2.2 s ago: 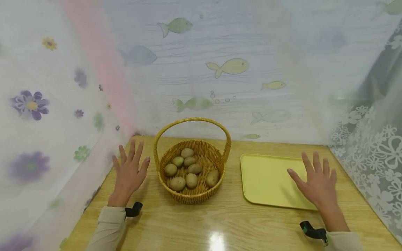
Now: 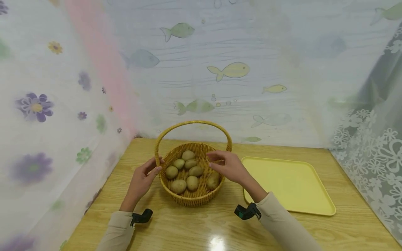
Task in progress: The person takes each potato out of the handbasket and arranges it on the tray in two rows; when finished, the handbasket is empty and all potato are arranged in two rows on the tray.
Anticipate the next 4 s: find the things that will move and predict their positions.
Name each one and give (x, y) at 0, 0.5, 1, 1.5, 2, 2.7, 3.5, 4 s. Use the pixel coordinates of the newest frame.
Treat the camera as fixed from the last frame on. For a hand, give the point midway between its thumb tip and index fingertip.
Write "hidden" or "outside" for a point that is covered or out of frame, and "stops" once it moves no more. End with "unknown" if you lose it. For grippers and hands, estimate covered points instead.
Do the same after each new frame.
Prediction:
oblong brown potato: (195, 172) (195, 172) (195, 172) (194, 172) (193, 169) (198, 167) (211, 164) (220, 165)
right hand: (205, 159) (193, 155) (192, 160) (193, 169) (190, 168) (196, 165) (208, 163) (218, 163)

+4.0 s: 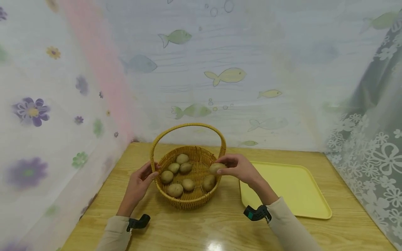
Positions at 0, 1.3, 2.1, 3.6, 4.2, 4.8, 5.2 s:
oblong brown potato: (217, 169) (244, 164) (247, 166) stops
right hand: (215, 167) (243, 161) (244, 164) (245, 158) (225, 160) (198, 156) (191, 157)

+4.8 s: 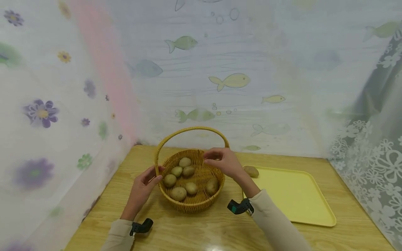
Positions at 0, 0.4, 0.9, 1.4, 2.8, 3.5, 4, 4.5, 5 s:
small oval potato: (188, 171) (188, 171) (188, 171) (188, 171) (192, 172) (196, 167) (198, 166) (202, 165) (211, 165)
right hand: (202, 159) (194, 160) (191, 161) (191, 165) (189, 171) (192, 166) (194, 166) (198, 165) (207, 164)

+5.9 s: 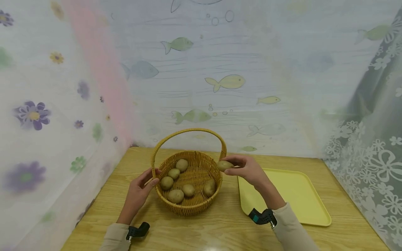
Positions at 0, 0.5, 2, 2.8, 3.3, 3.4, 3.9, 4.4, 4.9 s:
small oval potato: (225, 166) (237, 165) (260, 168) (266, 173) (266, 176) stops
right hand: (222, 165) (234, 164) (257, 166) (262, 172) (262, 175) (263, 175) (263, 175) (259, 165) (245, 162)

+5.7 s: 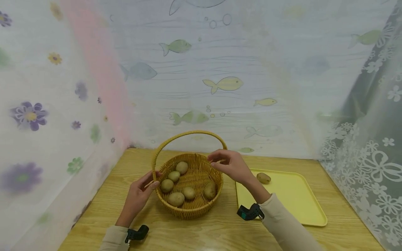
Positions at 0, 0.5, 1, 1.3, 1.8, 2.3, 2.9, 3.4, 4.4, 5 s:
round pale potato: (182, 168) (182, 168) (182, 168) (182, 168) (182, 168) (182, 168) (186, 172) (190, 171) (190, 163) (195, 163)
right hand: (208, 161) (193, 157) (189, 157) (187, 158) (185, 162) (184, 165) (184, 172) (185, 170) (186, 165) (190, 165)

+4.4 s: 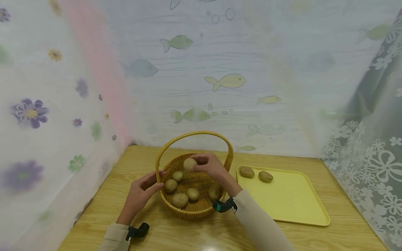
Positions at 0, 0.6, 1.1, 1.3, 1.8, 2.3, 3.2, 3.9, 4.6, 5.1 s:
round pale potato: (190, 165) (194, 165) (199, 166) (202, 165) (210, 166) (220, 165) (239, 165) (254, 166) (266, 168) (274, 170)
right hand: (188, 163) (192, 163) (197, 164) (200, 164) (209, 164) (219, 163) (238, 163) (253, 163) (265, 165) (274, 166)

